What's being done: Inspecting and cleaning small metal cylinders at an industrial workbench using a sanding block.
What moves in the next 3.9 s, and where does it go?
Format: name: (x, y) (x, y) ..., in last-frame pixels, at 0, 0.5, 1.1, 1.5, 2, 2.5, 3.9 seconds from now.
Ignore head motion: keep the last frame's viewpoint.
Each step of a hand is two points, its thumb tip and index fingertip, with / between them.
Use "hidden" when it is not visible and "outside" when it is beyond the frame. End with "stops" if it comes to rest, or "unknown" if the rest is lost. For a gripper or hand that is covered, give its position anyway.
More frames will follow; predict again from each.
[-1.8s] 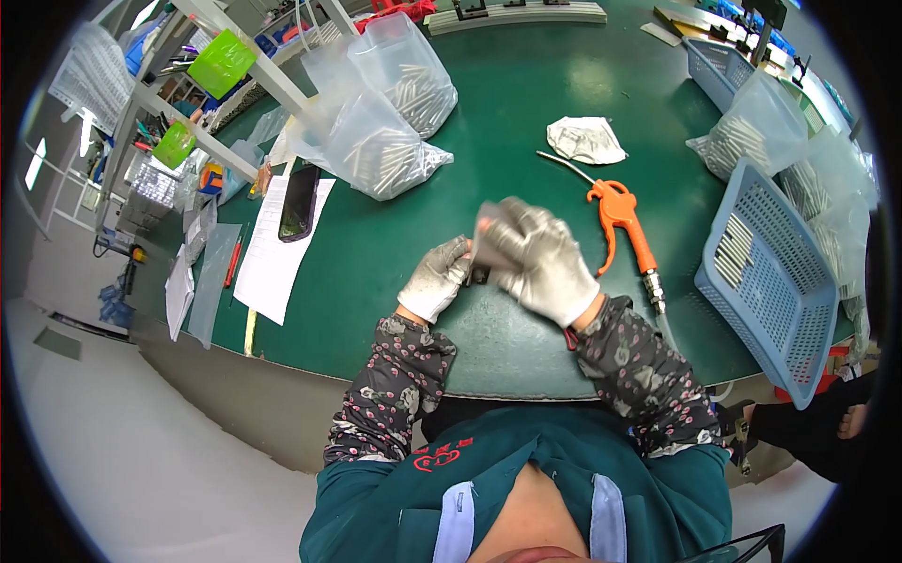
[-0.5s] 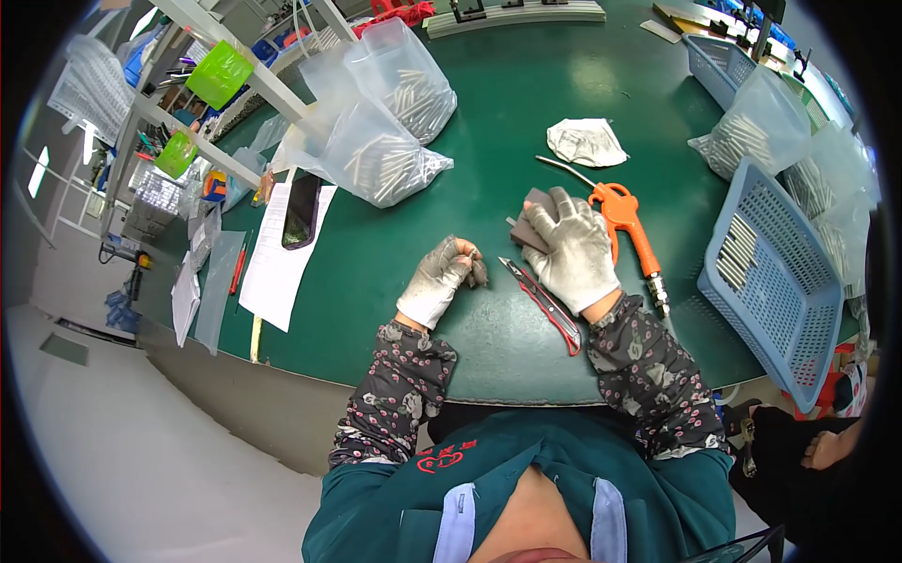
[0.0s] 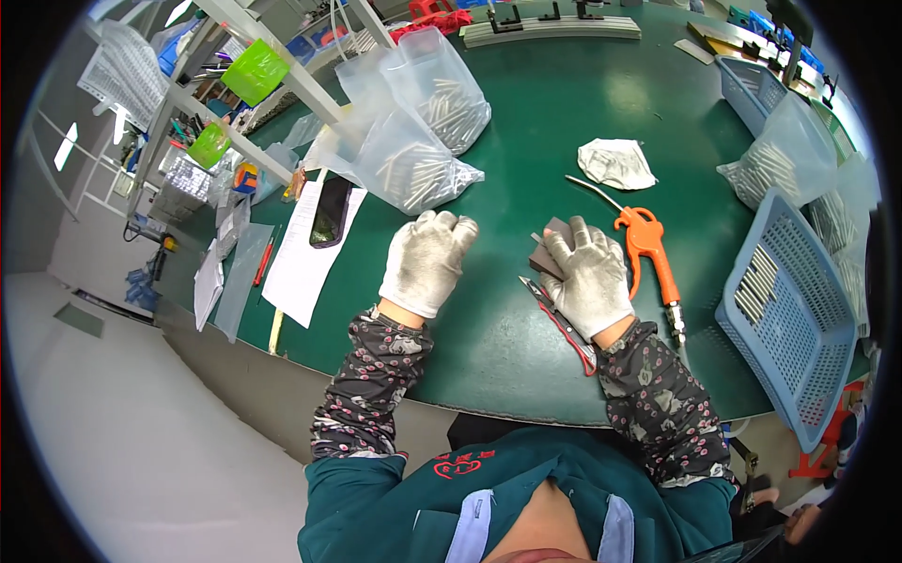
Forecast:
left hand: (465, 253)/(472, 237) (368, 114)/(365, 102) (464, 133)/(494, 118) (476, 161)/(544, 164) (668, 346)/(682, 317) (592, 274)/(591, 264) (88, 209)/(87, 203)
right hand: (550, 277)/(552, 236) (550, 284)/(553, 241) (537, 285)/(549, 231) (558, 347)/(563, 309) (663, 358)/(668, 340) (660, 347)/(663, 326) (714, 389)/(713, 365)

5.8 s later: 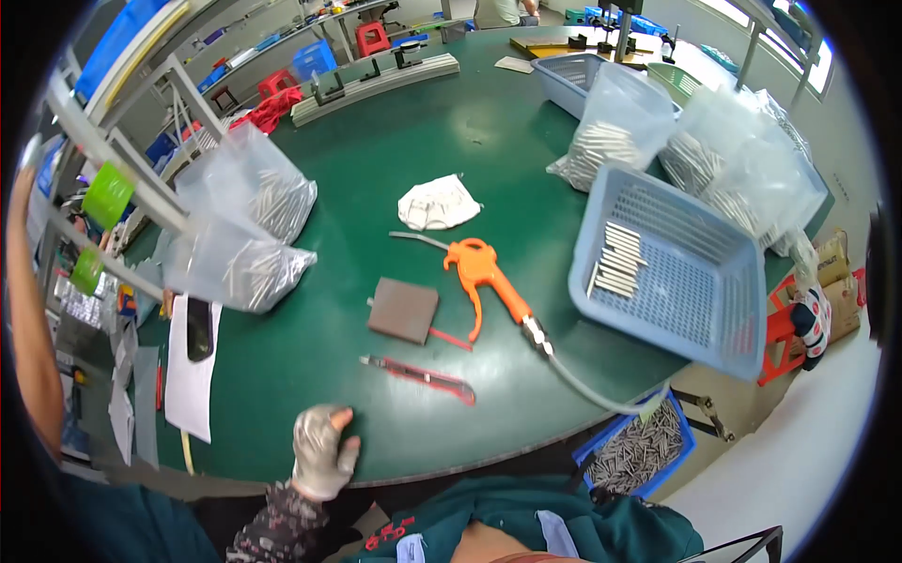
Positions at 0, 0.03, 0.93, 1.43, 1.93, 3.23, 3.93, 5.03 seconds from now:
bundle of small metal cylinders: (619, 260) (619, 260) (619, 260) (613, 254) (616, 260) (612, 267) (662, 208) (469, 386)
left hand: (359, 435)/(349, 411) (362, 441)/(352, 415) (349, 425)/(336, 405) (338, 422)/(330, 406) (331, 427)/(323, 413) (340, 424)/(337, 406) (354, 416)/(344, 399) (457, 378)/(454, 334)
right hand: (576, 471)/(579, 469) (576, 468)/(578, 466) (622, 471)/(622, 478) (610, 290)/(597, 279) (613, 278)/(609, 268) (623, 284)/(624, 257) (653, 236)/(650, 228) (438, 397)/(438, 392)

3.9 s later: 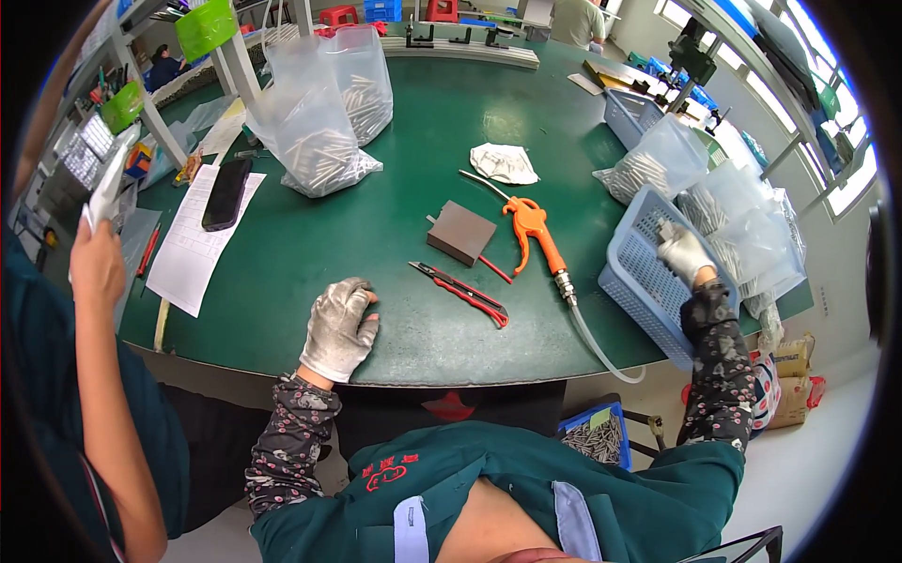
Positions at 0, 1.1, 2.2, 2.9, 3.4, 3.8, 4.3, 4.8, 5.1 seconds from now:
bundle of small metal cylinders: (667, 231) (499, 310) (410, 268) (406, 266) (405, 263) (402, 258) (403, 255) (402, 255) (395, 251)
left hand: (372, 321)/(373, 299) (489, 302)/(508, 256) (435, 291)/(443, 252) (426, 276)/(419, 253) (427, 283)/(418, 251) (424, 277)/(416, 249) (424, 273)/(415, 245) (421, 271)/(411, 245) (414, 265)/(403, 241)
right hand: (655, 247)/(654, 241) (479, 307)/(475, 306) (414, 297)/(400, 228) (426, 280)/(421, 242) (427, 270)/(419, 251) (449, 248)/(442, 234) (452, 259)/(464, 212) (464, 257)/(473, 236) (518, 249)/(520, 245)

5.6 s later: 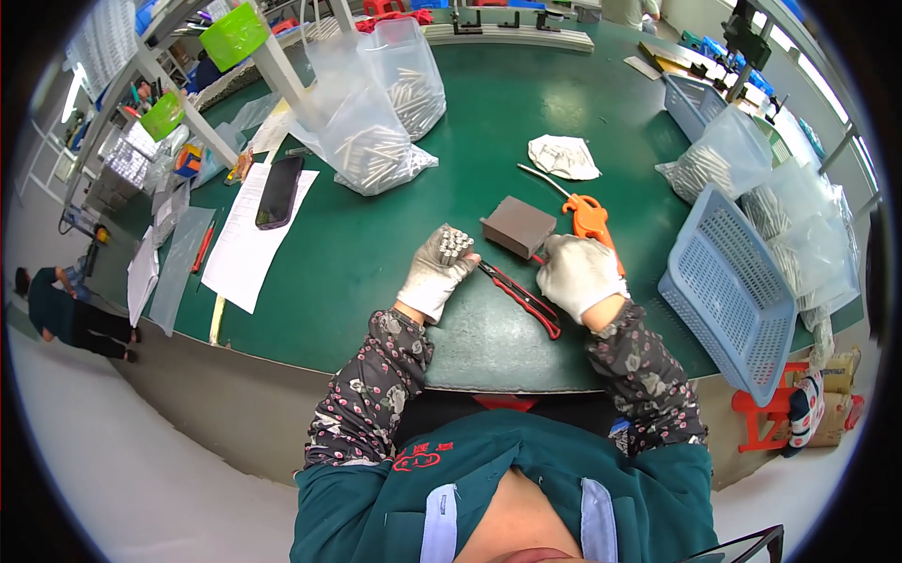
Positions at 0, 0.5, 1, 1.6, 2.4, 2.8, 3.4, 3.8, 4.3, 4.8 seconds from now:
thin metal file with red handle: (537, 259) (524, 251) (486, 252) (481, 252) (490, 230) (469, 237) (464, 237) (482, 250) (485, 251) (478, 238)
left hand: (475, 260)/(464, 235) (481, 260)/(470, 236) (484, 262)/(475, 237) (482, 268)/(477, 248) (481, 264)/(471, 249) (484, 265)/(480, 243) (486, 263)/(480, 237) stops
right hand: (555, 265)/(551, 258) (547, 279)/(542, 267) (524, 295)/(504, 255) (525, 292)/(496, 254) (526, 264)/(509, 235) (510, 267)/(489, 240) (505, 269)/(479, 241) (519, 282)/(497, 250) (523, 287)/(497, 252) (516, 277)/(493, 240)

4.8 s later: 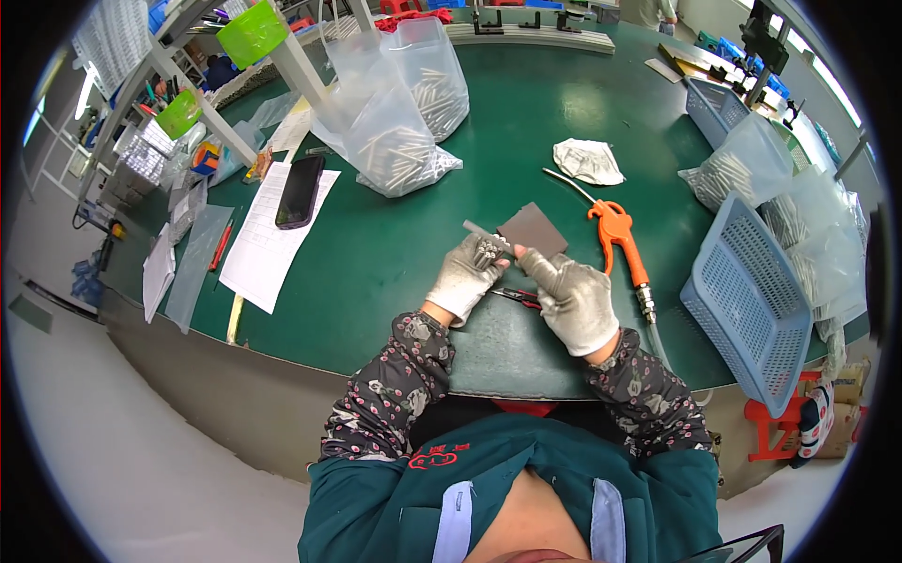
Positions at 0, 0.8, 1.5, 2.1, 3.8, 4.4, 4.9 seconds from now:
brown sanding block: (533, 232) (533, 232) (533, 232) (533, 232) (499, 238) (544, 207) (533, 208)
thin metal file with red handle: (505, 245) (549, 220) (512, 214) (569, 212) (573, 224) stops
left hand: (504, 267)/(499, 238) (500, 267)/(492, 255) (503, 275)/(500, 242) (499, 268)/(491, 245) (472, 235)/(475, 233) (497, 267)/(479, 236) (501, 269)/(479, 232)
right hand: (541, 285)/(519, 247) (573, 254)/(557, 224) (536, 259)/(516, 228) (578, 235)/(574, 210) (501, 259)/(499, 240) (540, 219)/(546, 208) (527, 220)/(529, 209)

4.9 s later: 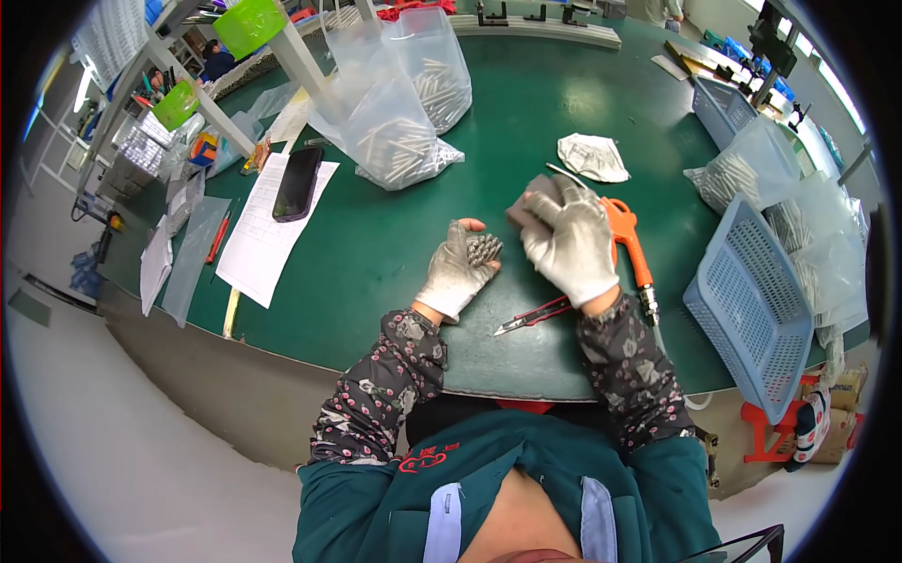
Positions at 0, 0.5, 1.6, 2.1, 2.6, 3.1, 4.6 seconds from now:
brown sanding block: (534, 204) (535, 203) (494, 243) (538, 221) hidden hidden (562, 233)
right hand: (527, 216)/(530, 205) (537, 212)/(536, 207) (515, 247)/(509, 233) (523, 250)/(522, 233) (499, 247)/(497, 236) (494, 245)/(490, 233) (499, 252)/(494, 233)

